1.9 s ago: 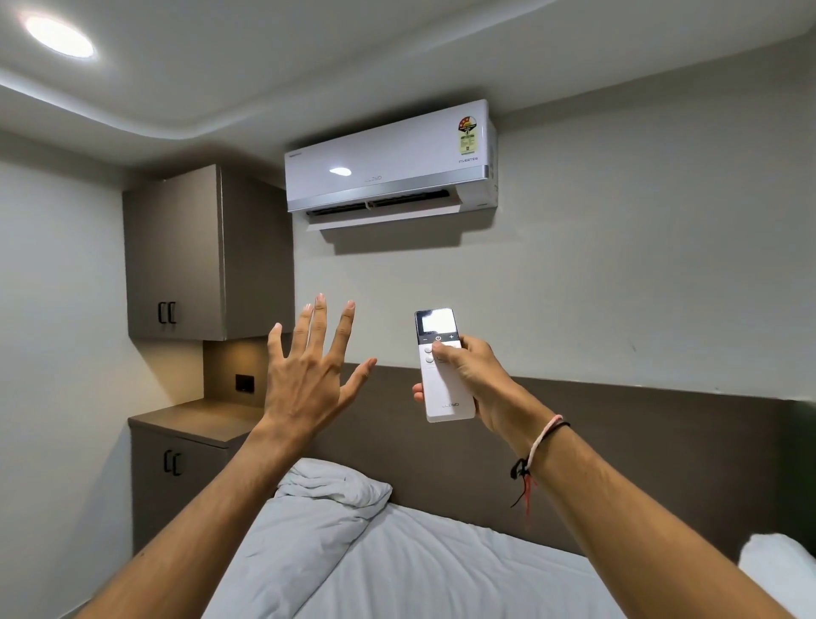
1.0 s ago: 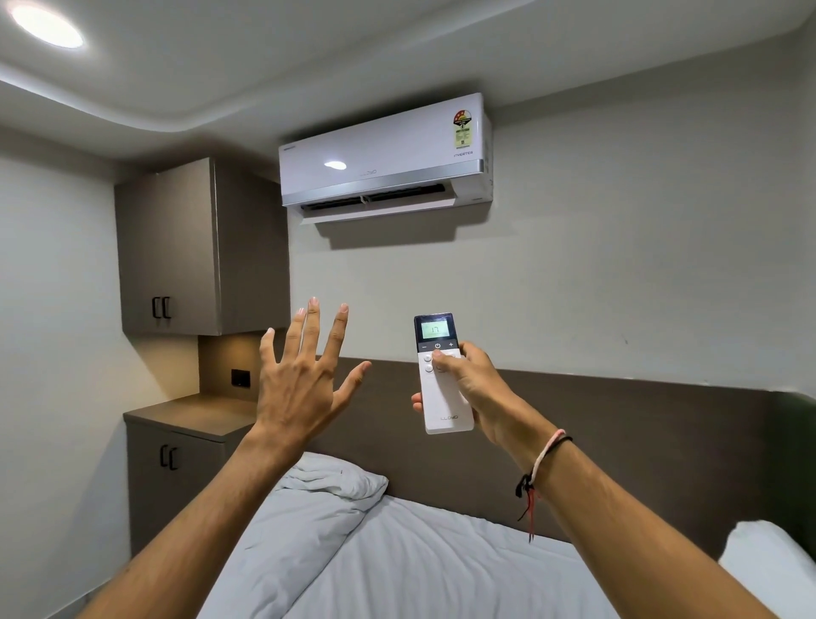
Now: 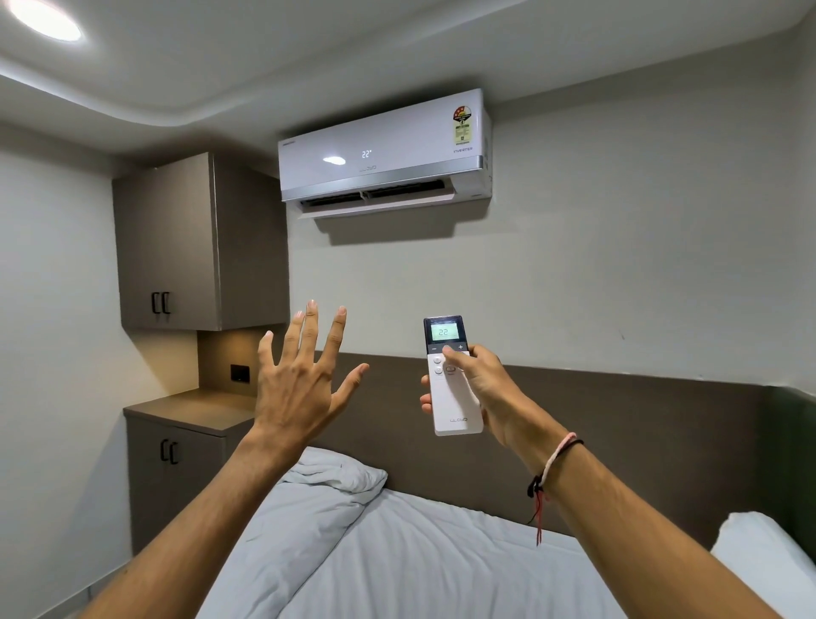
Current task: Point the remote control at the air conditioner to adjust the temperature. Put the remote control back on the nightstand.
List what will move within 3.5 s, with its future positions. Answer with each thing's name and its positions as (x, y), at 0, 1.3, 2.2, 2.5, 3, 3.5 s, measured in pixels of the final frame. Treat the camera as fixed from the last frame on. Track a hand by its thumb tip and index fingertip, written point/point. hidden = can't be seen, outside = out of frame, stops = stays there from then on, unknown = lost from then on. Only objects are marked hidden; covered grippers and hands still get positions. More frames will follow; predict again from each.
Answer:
white and black remote control: (451, 375) (458, 382) (469, 382) (484, 389) (593, 459) outside
left hand: (362, 364)/(337, 313) (360, 366)/(335, 316) (369, 365)/(345, 315) (388, 375)/(366, 324) (494, 438)/(470, 386) outside
right hand: (441, 348)/(442, 357) (440, 353)/(448, 361) (432, 387)/(461, 365) (457, 389)/(472, 380) (567, 460)/(593, 416) outside

